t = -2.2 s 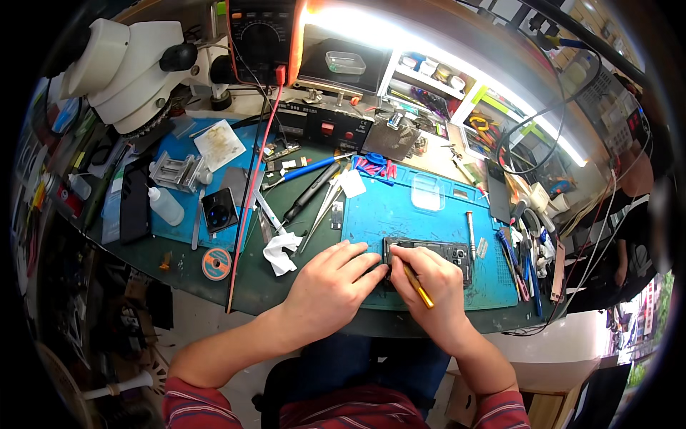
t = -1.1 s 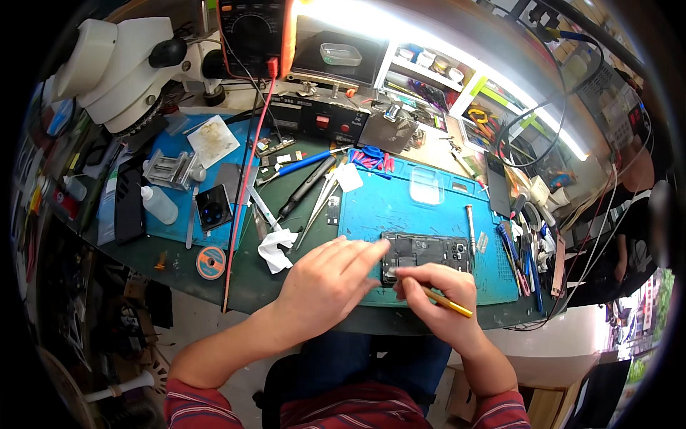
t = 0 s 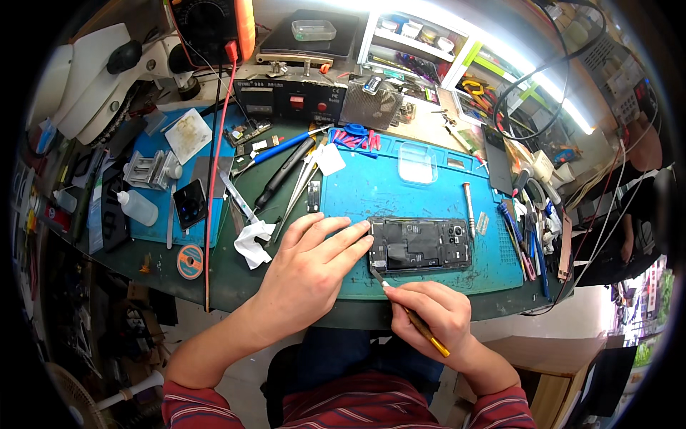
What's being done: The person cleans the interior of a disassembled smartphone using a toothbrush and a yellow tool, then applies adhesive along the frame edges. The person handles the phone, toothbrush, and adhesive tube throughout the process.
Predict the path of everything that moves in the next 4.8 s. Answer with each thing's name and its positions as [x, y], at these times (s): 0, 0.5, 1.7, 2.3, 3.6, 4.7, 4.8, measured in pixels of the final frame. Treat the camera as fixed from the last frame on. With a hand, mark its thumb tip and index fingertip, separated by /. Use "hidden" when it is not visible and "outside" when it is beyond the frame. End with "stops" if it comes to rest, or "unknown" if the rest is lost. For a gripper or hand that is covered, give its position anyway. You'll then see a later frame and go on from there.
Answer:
yellow-handled craft knife: [417, 321] [405, 301] [404, 283] [396, 279] [485, 303] [483, 287] [483, 290]
left hand: [341, 262]/[367, 241] [335, 259]/[365, 233] [335, 264]/[364, 220] [327, 255]/[349, 211] [392, 287]/[431, 247] [397, 275]/[430, 250] [397, 275]/[430, 250]
right hand: [398, 304]/[394, 290] [387, 283]/[386, 264] [384, 264]/[384, 249] [378, 264]/[381, 248] [471, 284]/[479, 271] [471, 268]/[476, 258] [471, 269]/[476, 259]

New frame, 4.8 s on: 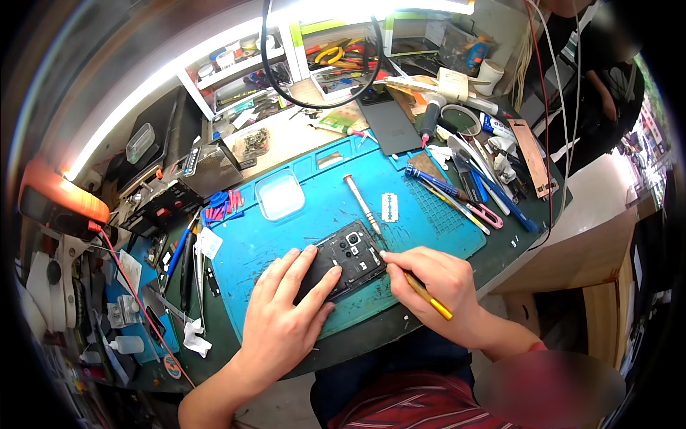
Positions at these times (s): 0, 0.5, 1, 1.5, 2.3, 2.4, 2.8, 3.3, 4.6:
yellow-handled craft knife: [418, 287] [413, 273] [408, 262] [405, 250] [459, 313] [460, 301] [435, 307] [433, 294] [411, 239]
right hand: [393, 271]/[392, 258] [385, 255]/[384, 244] [381, 245]/[379, 234] [379, 239]/[376, 228] [432, 313]/[412, 315] [429, 297]/[417, 288] [410, 292]/[410, 278] [405, 278]/[401, 265] [384, 234]/[380, 226]

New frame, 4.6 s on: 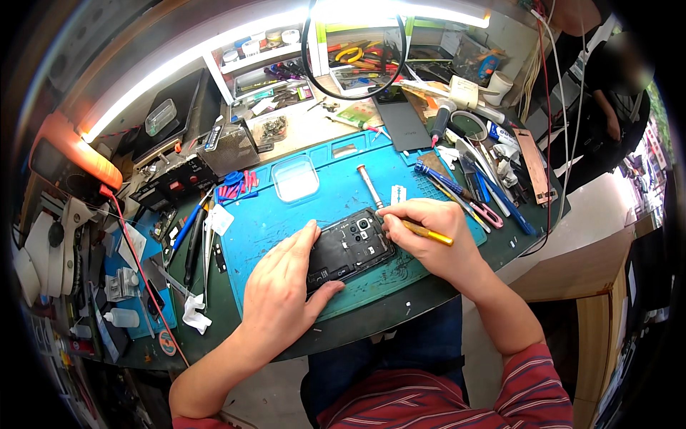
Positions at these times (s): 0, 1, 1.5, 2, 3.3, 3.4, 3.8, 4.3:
yellow-handled craft knife: [417, 228] [429, 183] [431, 216] [423, 213] [433, 187] stops
left hand: [337, 286]/[314, 224] [336, 287]/[313, 226] [335, 287]/[313, 228] [335, 287]/[313, 226] [346, 192]/[336, 192] [347, 205]/[342, 201] [342, 215]/[338, 213] [349, 205]/[352, 198]
right hand: [393, 222]/[389, 215] [399, 190]/[389, 194] [402, 217]/[393, 212] [396, 214]/[387, 210] [401, 180]/[389, 181] stops

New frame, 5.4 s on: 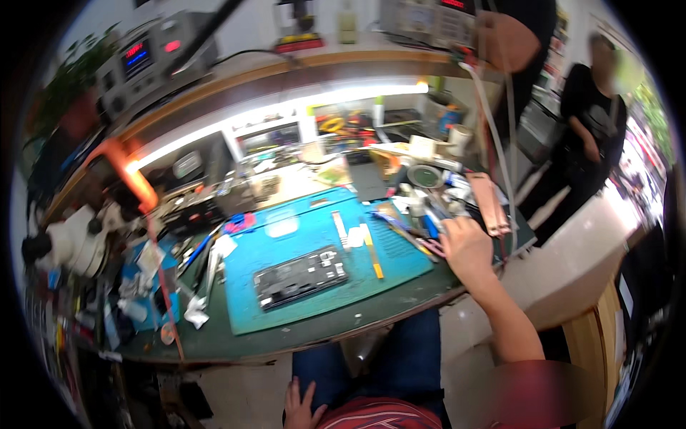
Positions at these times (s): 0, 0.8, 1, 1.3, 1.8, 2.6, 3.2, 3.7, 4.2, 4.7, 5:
black disassembled smartphone: [300, 278] [300, 278] [300, 278] [300, 278] [300, 278] [300, 278] [300, 278] [300, 278] [314, 281] [274, 340] [238, 327]
white toothbrush: [443, 218] [351, 330] [325, 355] [290, 387] [274, 398] [275, 396] [274, 410] [304, 267] [279, 254] [208, 320] [270, 246]
red spray can with straw: hidden [75, 308] [71, 328] [105, 394] outside outside [73, 339] [75, 318] [76, 324] stops
left hand: [325, 406]/[311, 384] [84, 305]/[59, 306] [70, 323]/[50, 323] [116, 391]/[91, 382] outside outside/[224, 428] [69, 326]/[59, 333] [63, 319]/[55, 325] [109, 362]/[86, 357] [249, 357]/[247, 319] [226, 352]/[225, 332]

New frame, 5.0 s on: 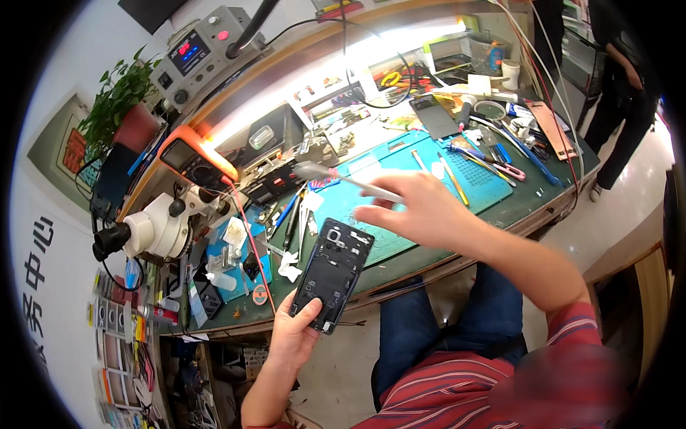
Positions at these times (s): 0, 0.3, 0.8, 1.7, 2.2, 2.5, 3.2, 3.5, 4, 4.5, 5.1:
black disassembled smartphone: [331, 276] [361, 297] [359, 330] [342, 333] [319, 339] [317, 336] [312, 326] [305, 317] [335, 336] [349, 342] [348, 340]
white toothbrush: [355, 184] [389, 231] [401, 268] [380, 277] [377, 288] [369, 308] [372, 320] [372, 327] [381, 255] [356, 289] [363, 293]
left hand: [320, 300]/[318, 282] [347, 322]/[349, 296] [364, 331]/[360, 303] [345, 334]/[336, 307] [323, 340]/[315, 313] [318, 337]/[310, 309] [311, 324]/[301, 297] [306, 316]/[294, 292] [341, 339]/[332, 309] [353, 344]/[346, 316] [354, 344]/[346, 314]
right hand: [359, 227]/[368, 210] [378, 270]/[375, 261] [430, 279]/[409, 260] [423, 284]/[391, 272] [415, 291]/[382, 283] [407, 306]/[374, 304] [403, 320]/[375, 325] [408, 321]/[378, 325] [414, 271]/[385, 260] [397, 290]/[364, 284] [402, 297]/[368, 290]

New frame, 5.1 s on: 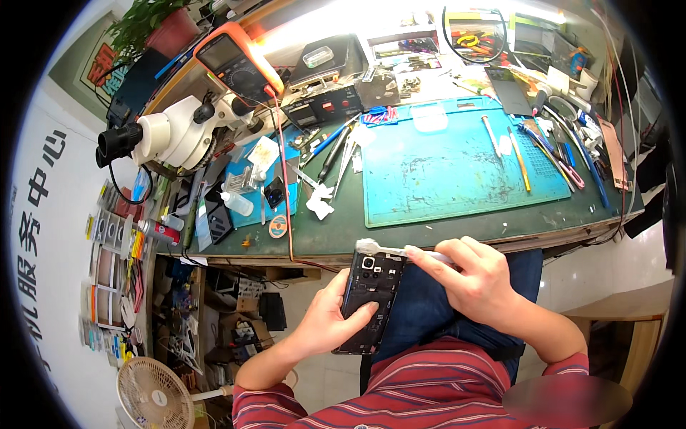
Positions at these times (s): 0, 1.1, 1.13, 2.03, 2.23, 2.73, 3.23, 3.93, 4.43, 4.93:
black disassembled smartphone: [368, 300] [357, 292] [357, 292] [321, 246] [337, 252] [314, 269] [310, 267] [327, 270] [384, 328] [353, 309]
white toothbrush: [403, 252] [435, 246] [427, 249] [434, 282] [418, 238] [403, 244] [402, 290] [416, 238] [379, 248] [408, 307]
left hand: [373, 306]/[372, 270] [360, 295]/[357, 257] [362, 297]/[359, 258] [321, 245]/[303, 222] [334, 257]/[316, 231] [331, 272]/[308, 238] [333, 271]/[309, 237] [353, 276]/[325, 239] [353, 305]/[380, 292] [348, 303]/[354, 275]
right hand: [440, 268]/[411, 250] [468, 264]/[446, 248] [463, 264]/[441, 249] [438, 295]/[429, 259] [397, 272]/[389, 259] [437, 255]/[417, 235] [438, 292]/[410, 283] [400, 276]/[391, 255] [392, 295]/[398, 288] [439, 302]/[416, 290]

